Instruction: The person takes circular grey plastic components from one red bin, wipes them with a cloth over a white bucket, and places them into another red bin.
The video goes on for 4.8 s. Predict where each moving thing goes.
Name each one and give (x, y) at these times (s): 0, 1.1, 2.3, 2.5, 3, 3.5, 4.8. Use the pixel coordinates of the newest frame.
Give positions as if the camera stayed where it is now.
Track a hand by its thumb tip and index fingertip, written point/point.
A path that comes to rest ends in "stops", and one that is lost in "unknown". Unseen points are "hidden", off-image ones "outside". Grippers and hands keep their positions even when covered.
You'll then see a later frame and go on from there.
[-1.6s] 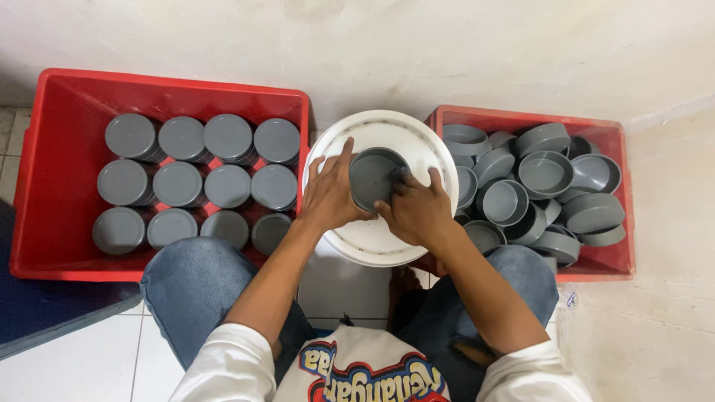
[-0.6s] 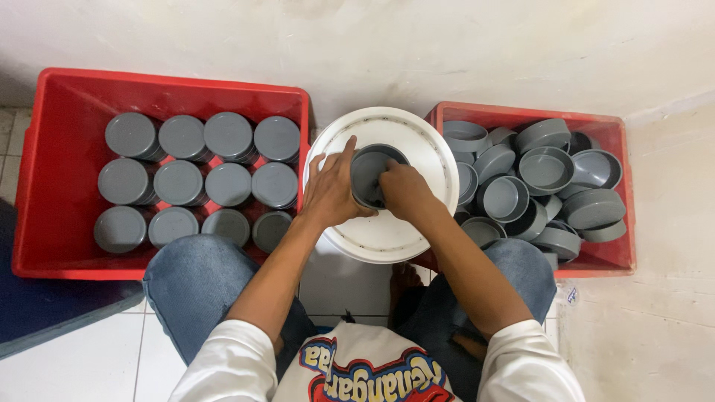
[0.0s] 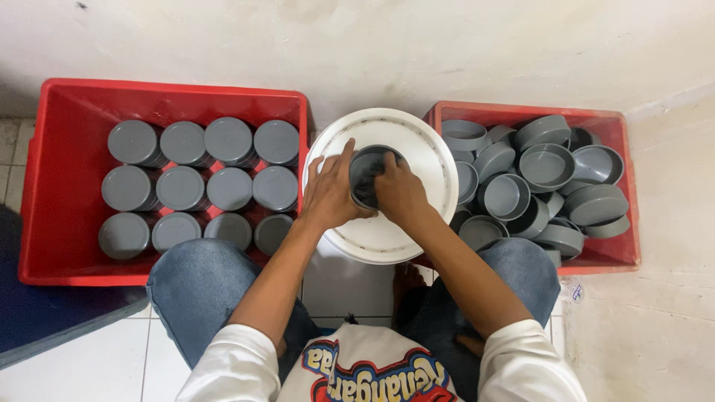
grey round plastic cap: (379, 176) (380, 176) (377, 177) (378, 177) (374, 164) (371, 163) (374, 170)
purple patterned cloth: (370, 182) (359, 178) (417, 172) (425, 178) (418, 188) (434, 165) (396, 165)
left hand: (375, 211)/(352, 141) (373, 214)/(354, 143) (370, 218)/(356, 144) (365, 216)/(354, 142) (365, 172)/(335, 139) (337, 161)/(339, 161) (370, 204)/(347, 138)
right hand: (386, 196)/(385, 181) (364, 190)/(350, 183) (442, 178)/(434, 167) (436, 199)/(427, 181) (403, 177)/(412, 160) (406, 165)/(404, 167) (373, 209)/(379, 173)

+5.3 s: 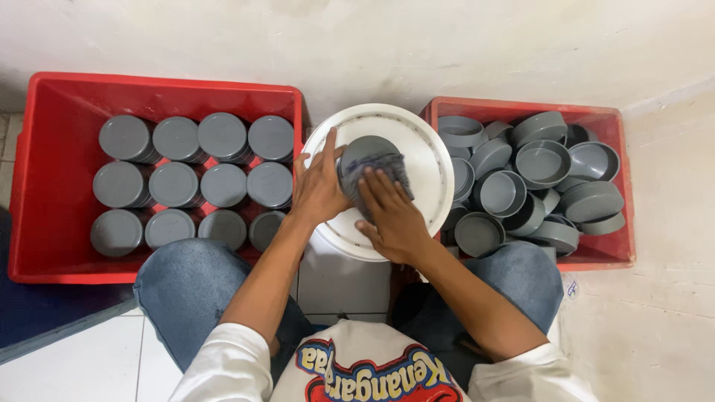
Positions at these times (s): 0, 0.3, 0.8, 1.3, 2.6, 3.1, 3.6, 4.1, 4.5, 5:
grey round plastic cap: (370, 166) (367, 164) (370, 169) (371, 166) (367, 165) (370, 166) (365, 167) (265, 147) (183, 174) (212, 180)
purple patterned cloth: (375, 179) (370, 151) (368, 158) (371, 177) (374, 147) (418, 163) (418, 169) (418, 175) stops
left hand: (360, 189)/(332, 130) (351, 193)/(332, 134) (349, 194)/(328, 134) (357, 184)/(332, 131) (361, 197)/(331, 130) (364, 204)/(341, 136) (348, 201)/(340, 131) (251, 193)/(227, 104) (174, 210)/(142, 150) (204, 207)/(186, 164)
right hand: (356, 223)/(359, 183) (343, 195)/(348, 150) (342, 199)/(344, 158) (348, 228)/(352, 184) (354, 177)/(365, 141) (412, 187)/(411, 168) (382, 200)/(387, 167) (287, 186)/(291, 148) (212, 200)/(204, 171) (231, 200)/(227, 177)

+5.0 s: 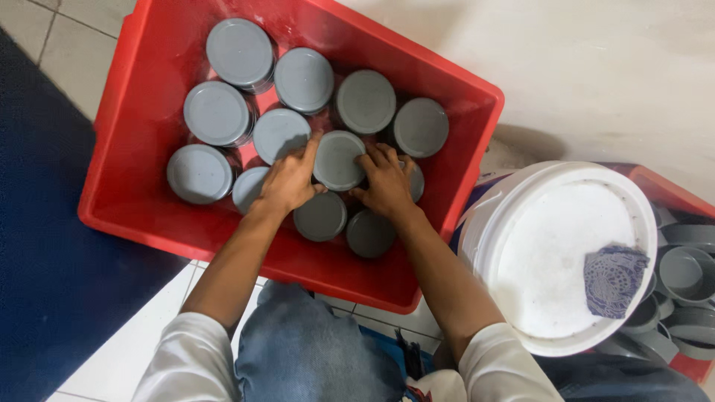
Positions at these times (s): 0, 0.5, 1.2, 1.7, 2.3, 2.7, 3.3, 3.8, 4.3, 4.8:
grey round plastic cap: (689, 275) (689, 275) (689, 275) (689, 275) (689, 275) (689, 275) (693, 278) outside (689, 269) (573, 276)
left hand: (321, 191)/(318, 132) (326, 193)/(322, 138) (452, 218)/(506, 130) (655, 317)/outside (646, 339)/(697, 292) (669, 309)/outside (656, 297)/(707, 251) outside (644, 309)/outside (544, 324)/(593, 254)
right hand: (353, 192)/(357, 163) (356, 193)/(361, 162) (494, 207)/(524, 161) (690, 299)/outside (688, 337)/outside (687, 315)/outside (676, 306)/(692, 295) outside (664, 307)/(683, 291) (571, 313)/(568, 301)

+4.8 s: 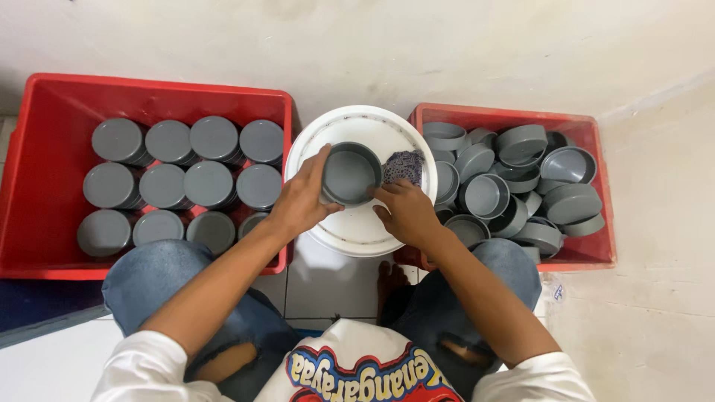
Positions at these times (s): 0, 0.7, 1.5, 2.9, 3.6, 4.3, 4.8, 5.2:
purple patterned cloth: (403, 170) (402, 177) (358, 174) (344, 166) (350, 162) (363, 191) stops
right hand: (378, 207)/(372, 198) (402, 184)/(403, 170) (343, 207)/(342, 205) (345, 176)/(340, 152) (363, 194)/(346, 165) (373, 199)/(372, 204) (377, 189)/(375, 192) (363, 197)/(359, 192)

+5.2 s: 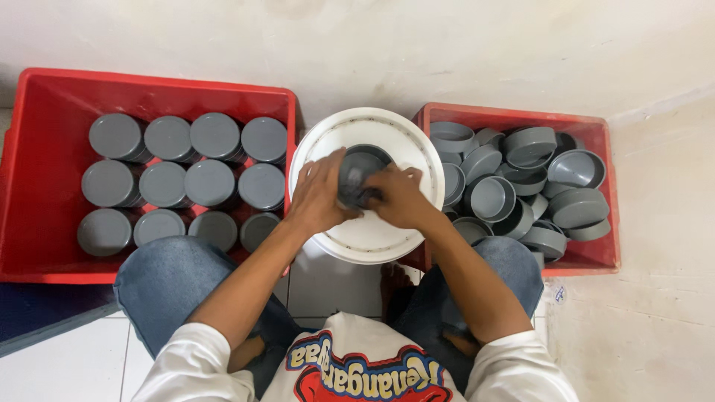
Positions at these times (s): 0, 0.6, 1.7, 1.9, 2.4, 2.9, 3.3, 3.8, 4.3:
purple patterned cloth: (366, 193) (426, 142) (387, 131) (382, 167) (378, 195) (387, 180) (395, 170) (409, 156) (382, 160)
grey round plastic cap: (366, 175) (370, 164) (375, 159) (376, 149) (383, 146) (373, 164) (383, 191) (362, 162) (365, 172)
left hand: (358, 214)/(344, 150) (364, 177)/(365, 182) (356, 168)/(360, 178) (357, 160)/(359, 173) (374, 178)/(385, 173) (357, 182)/(367, 196) (381, 198)/(380, 183) (329, 172)/(334, 157) (359, 207)/(333, 162)
right hand: (370, 203)/(366, 198) (432, 150)/(433, 142) (398, 157)/(389, 123) (380, 183)/(378, 147) (383, 196)/(384, 163) (407, 188)/(425, 135) (413, 181)/(428, 131) (419, 187)/(414, 133) (399, 191)/(391, 145)

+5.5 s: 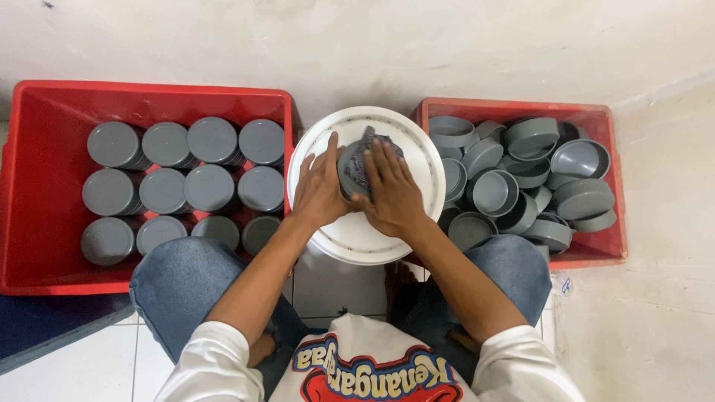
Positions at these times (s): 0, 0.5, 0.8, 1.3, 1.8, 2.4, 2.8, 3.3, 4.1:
purple patterned cloth: (370, 160) (374, 168) (365, 165) (369, 155) (381, 162) (380, 178) (362, 175) (364, 157) (410, 185)
left hand: (362, 205)/(333, 134) (361, 205)/(332, 134) (352, 199)/(330, 135) (355, 200)/(332, 135) (360, 204)/(333, 134) (361, 205)/(332, 133) (346, 194)/(328, 136) (350, 198)/(332, 137) (357, 212)/(347, 146)
right hand: (351, 196)/(366, 153) (355, 209)/(374, 162) (332, 219)/(339, 163) (339, 195)/(356, 146) (355, 198)/(376, 156) (353, 215)/(373, 170) (333, 222)/(341, 172) (334, 200)/(348, 150) (390, 223)/(413, 170)

